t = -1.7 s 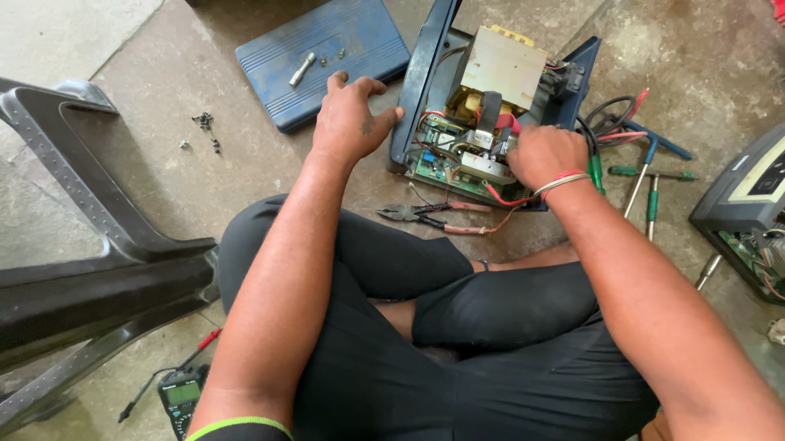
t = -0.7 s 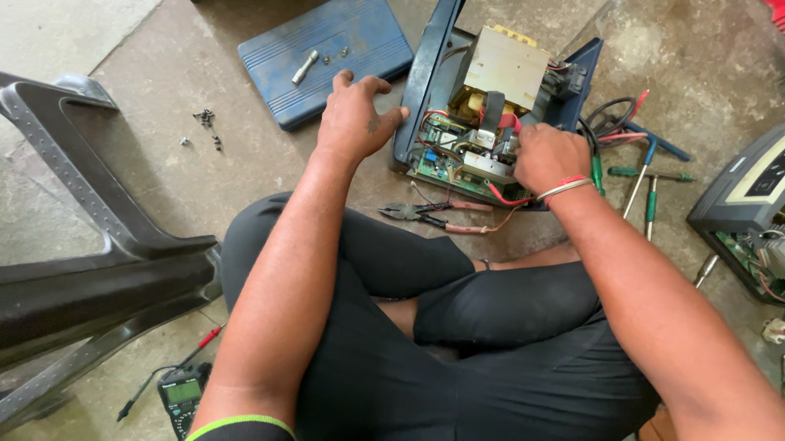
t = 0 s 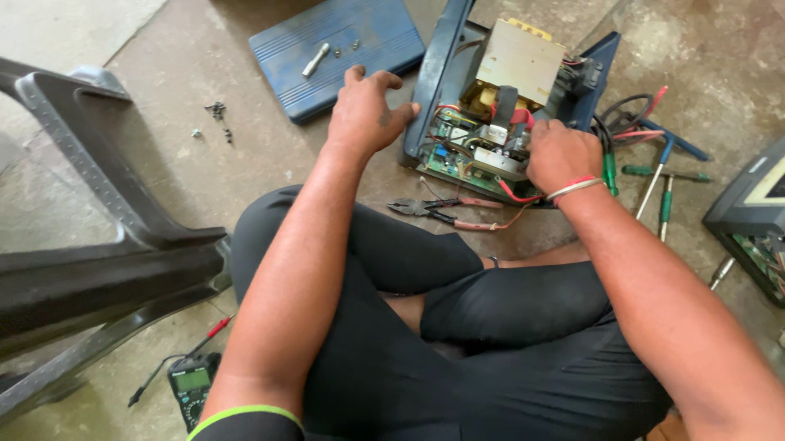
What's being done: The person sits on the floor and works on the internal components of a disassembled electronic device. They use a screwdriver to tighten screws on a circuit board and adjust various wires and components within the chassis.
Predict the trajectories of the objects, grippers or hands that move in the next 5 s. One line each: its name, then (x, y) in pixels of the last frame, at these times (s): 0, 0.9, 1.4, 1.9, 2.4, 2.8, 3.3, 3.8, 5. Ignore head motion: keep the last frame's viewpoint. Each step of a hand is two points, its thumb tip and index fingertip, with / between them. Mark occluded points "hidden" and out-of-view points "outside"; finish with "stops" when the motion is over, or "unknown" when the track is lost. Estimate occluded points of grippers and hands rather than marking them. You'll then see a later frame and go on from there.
small metal bolt: (337, 53) (337, 53) (337, 53) (392, 71) (457, 92) (517, 112) (517, 115) (502, 120) hidden
left hand: (413, 110)/(395, 80) (410, 113)/(391, 88) (335, 59)/(334, 32) (329, 38)/(332, 34) (409, 12)/(398, 6) (518, 119)/(509, 107) (489, 109)/(494, 91) (483, 125)/(492, 76) (477, 93)/(494, 69)
right hand: (536, 146)/(541, 140) (518, 140)/(532, 133) (520, 139)/(531, 132) (517, 142)/(527, 137) (549, 99)/(546, 94) (534, 127)/(523, 113) (524, 122)/(524, 111) (512, 126)/(513, 113) (512, 126)/(505, 119)

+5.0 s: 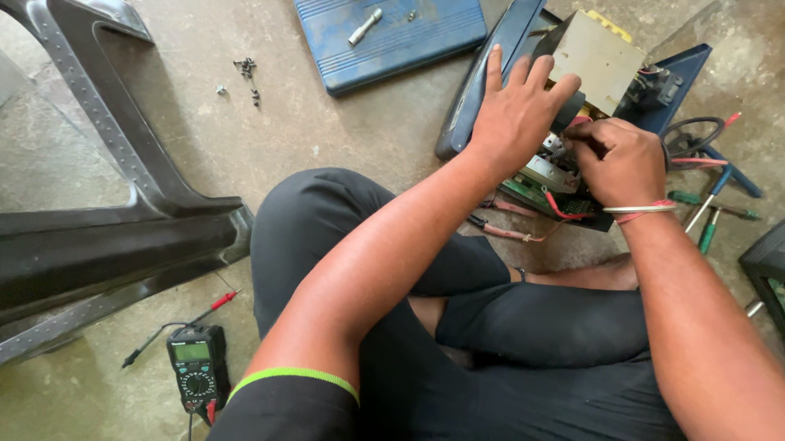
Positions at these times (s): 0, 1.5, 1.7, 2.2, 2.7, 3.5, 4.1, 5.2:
black transformer lead: (568, 111) (584, 134) (567, 124) (565, 118) (565, 118) (569, 115) stops
left hand: (546, 101)/(571, 77) (571, 139)/(589, 114) (553, 134)/(560, 115) (549, 129)/(563, 106) (549, 126)/(564, 105) (554, 118)/(564, 101) stops
right hand: (576, 142)/(571, 133) (558, 139)/(562, 127) (567, 162)/(571, 148) (563, 152)/(561, 144) (557, 150)/(553, 148) (552, 150)/(566, 148) stops

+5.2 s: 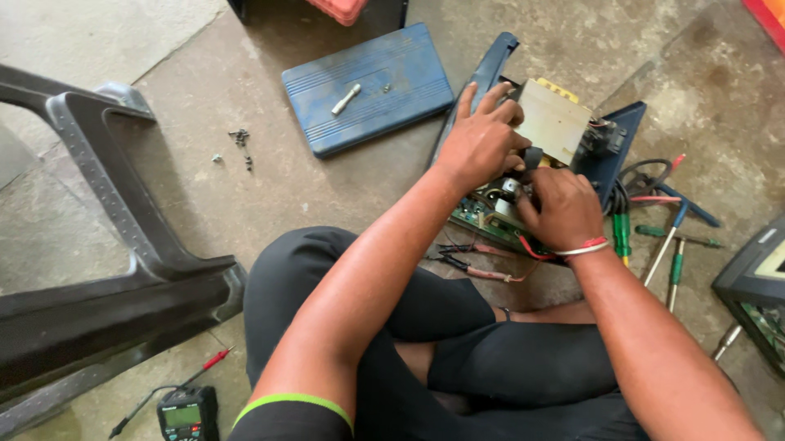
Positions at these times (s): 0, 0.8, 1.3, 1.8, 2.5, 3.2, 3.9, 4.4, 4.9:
small metal nut: (386, 88) (386, 88) (386, 88) (386, 88) (386, 88) (425, 79) (552, 186) hidden hidden
left hand: (517, 163)/(526, 147) (514, 165)/(524, 147) (516, 165)/(523, 146) (515, 166)/(525, 149) (510, 97)/(507, 87) (409, 71)/(402, 66) (517, 179)/(522, 171) (497, 181)/(515, 159) (487, 195)/(519, 166)
right hand: (519, 193)/(531, 190) (518, 193)/(533, 191) (517, 191)/(532, 190) (516, 192)/(531, 192) (514, 192)/(523, 190) (528, 178)/(536, 182) (539, 190)/(539, 175) (527, 195)/(522, 187) (522, 188)/(519, 189)

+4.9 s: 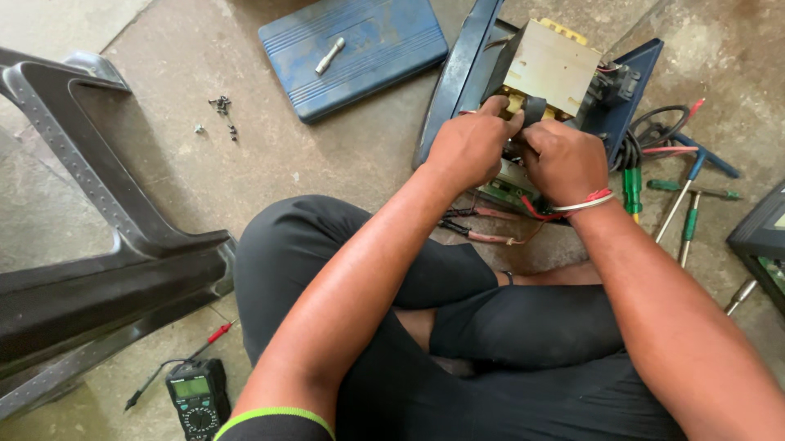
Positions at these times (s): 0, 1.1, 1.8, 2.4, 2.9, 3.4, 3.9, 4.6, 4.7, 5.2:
left hand: (487, 150)/(521, 117) (493, 146)/(522, 122) (493, 145)/(525, 118) (493, 145)/(521, 123) (495, 143)/(522, 120) (494, 143)/(520, 117) (497, 143)/(521, 121) (485, 162)/(516, 129) (497, 172)/(528, 132) (512, 153)/(525, 149)
right hand: (524, 140)/(521, 141) (520, 141)/(530, 149) (519, 145)/(521, 144) (515, 146)/(525, 147) (509, 144)/(524, 144) (511, 146)/(529, 150) (514, 146)/(528, 145) (500, 153)/(510, 143) (490, 147)/(500, 138) unknown

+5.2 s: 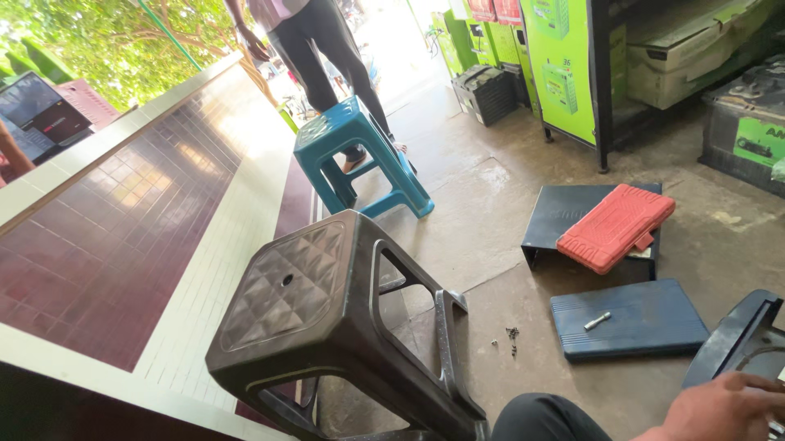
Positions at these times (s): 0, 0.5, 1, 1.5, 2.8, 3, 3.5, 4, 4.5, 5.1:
short silver bolt: (494, 342) (494, 342) hidden hidden outside outside hidden hidden hidden hidden
left hand: (764, 419)/(784, 420) outside (494, 301)/(491, 296) (470, 337)/(473, 329) (780, 430)/(778, 426) outside/(782, 428) outside outside outside outside

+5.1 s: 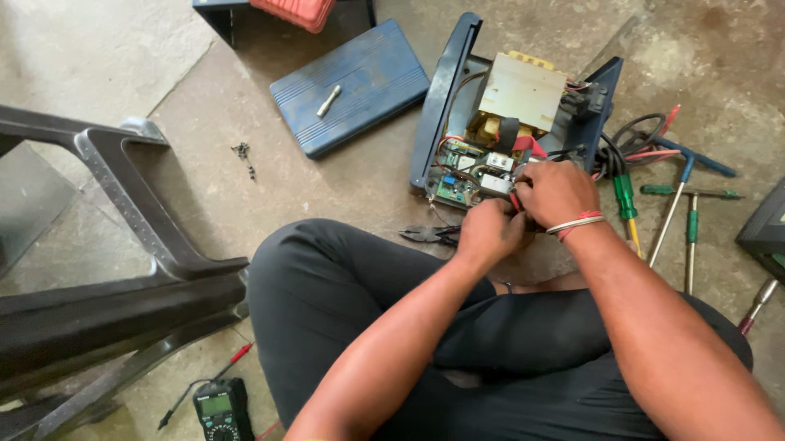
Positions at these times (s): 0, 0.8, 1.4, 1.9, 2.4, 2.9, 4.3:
left hand: (523, 213)/(517, 213) (522, 199)/(524, 198) (521, 200)/(522, 196) (521, 202)/(524, 195) (523, 200)/(525, 199) (522, 202)/(522, 197) (523, 205)/(519, 204)

